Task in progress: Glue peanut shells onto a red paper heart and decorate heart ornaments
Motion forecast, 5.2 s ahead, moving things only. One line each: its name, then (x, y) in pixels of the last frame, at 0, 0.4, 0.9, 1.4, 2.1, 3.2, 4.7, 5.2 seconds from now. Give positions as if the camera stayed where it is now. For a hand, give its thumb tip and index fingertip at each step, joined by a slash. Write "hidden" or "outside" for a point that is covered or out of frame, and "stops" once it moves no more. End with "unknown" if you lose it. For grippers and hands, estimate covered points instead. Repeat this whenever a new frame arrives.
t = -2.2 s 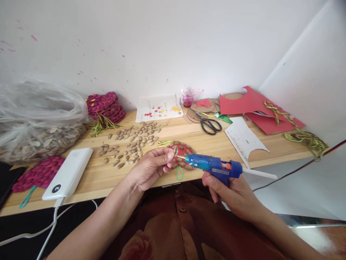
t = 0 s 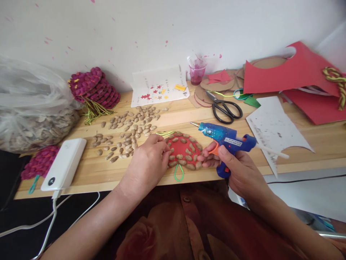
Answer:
left hand: (166, 150)/(169, 154) (166, 150)/(168, 155) (164, 146)/(167, 147) (167, 149)/(168, 153) (168, 149)/(168, 154) (168, 149)/(168, 154) (172, 149)/(167, 147) (173, 149)/(166, 137)

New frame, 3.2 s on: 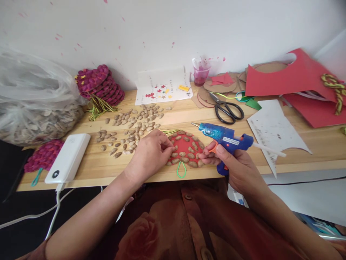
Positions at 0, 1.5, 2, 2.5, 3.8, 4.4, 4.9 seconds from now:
left hand: (171, 147)/(171, 151) (175, 146)/(170, 145) (176, 147)/(169, 135) stops

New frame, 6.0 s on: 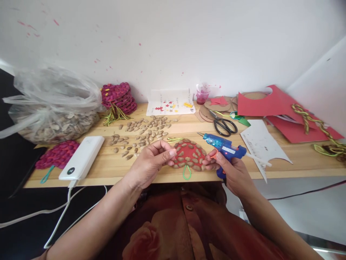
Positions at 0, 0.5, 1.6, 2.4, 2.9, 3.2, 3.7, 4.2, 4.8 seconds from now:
blue hot glue gun: (224, 148) (223, 147) (224, 147) (228, 145) (230, 145) stops
brown peanut shell: hidden hidden hidden hidden (126, 148) (128, 147) (134, 145) hidden hidden
left hand: (178, 152)/(171, 154) (150, 155)/(141, 150) (99, 151)/(100, 156) (123, 145)/(124, 146) (123, 145)/(126, 145) (124, 147)/(130, 145) (128, 146)/(132, 146) (154, 143)/(156, 144) (193, 149)/(199, 148)
right hand: (216, 153)/(210, 155) (213, 152)/(210, 155) (214, 151)/(211, 155) (217, 151)/(217, 154) unknown

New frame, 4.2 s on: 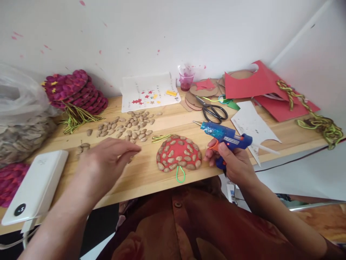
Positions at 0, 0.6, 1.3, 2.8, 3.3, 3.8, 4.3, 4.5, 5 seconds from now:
left hand: (134, 149)/(138, 149) (184, 147)/(190, 144) (180, 147)/(186, 147) (156, 134)/(163, 134) (155, 138)/(162, 137) (179, 146)/(179, 148) (173, 145)/(173, 147) (173, 146)/(172, 148) (132, 157)/(133, 161)

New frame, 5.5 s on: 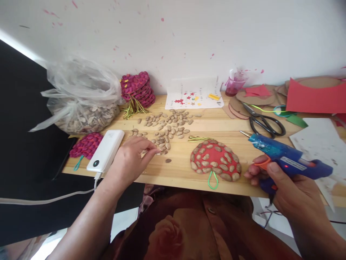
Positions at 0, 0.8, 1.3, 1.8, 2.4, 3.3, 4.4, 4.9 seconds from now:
blue hot glue gun: (285, 158) hidden hidden (278, 155) (285, 157) stops
tan peanut shell: hidden (148, 154) (148, 154) (149, 154) (194, 150) hidden hidden hidden
left hand: (158, 149)/(156, 152) (139, 143)/(142, 144) (135, 139)/(135, 143) (146, 154)/(147, 154) (189, 149)/(189, 151) (211, 150)/(210, 152) (213, 149)/(212, 154) (213, 147)/(212, 152)

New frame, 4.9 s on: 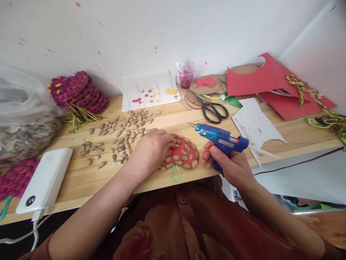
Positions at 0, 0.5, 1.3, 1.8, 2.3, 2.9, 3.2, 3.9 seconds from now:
blue hot glue gun: (221, 139) (238, 133) (254, 128) (250, 131) (246, 131) (243, 136) (247, 132) (269, 134)
tan peanut shell: hidden hidden hidden hidden hidden (177, 144) (174, 143) (181, 155)
left hand: (171, 142)/(173, 146) (169, 144)/(172, 147) (165, 142)/(168, 144) (173, 145)/(174, 147) (171, 144)/(174, 149) (172, 143)/(173, 145) (177, 146)/(172, 145) (181, 160)/(176, 160)

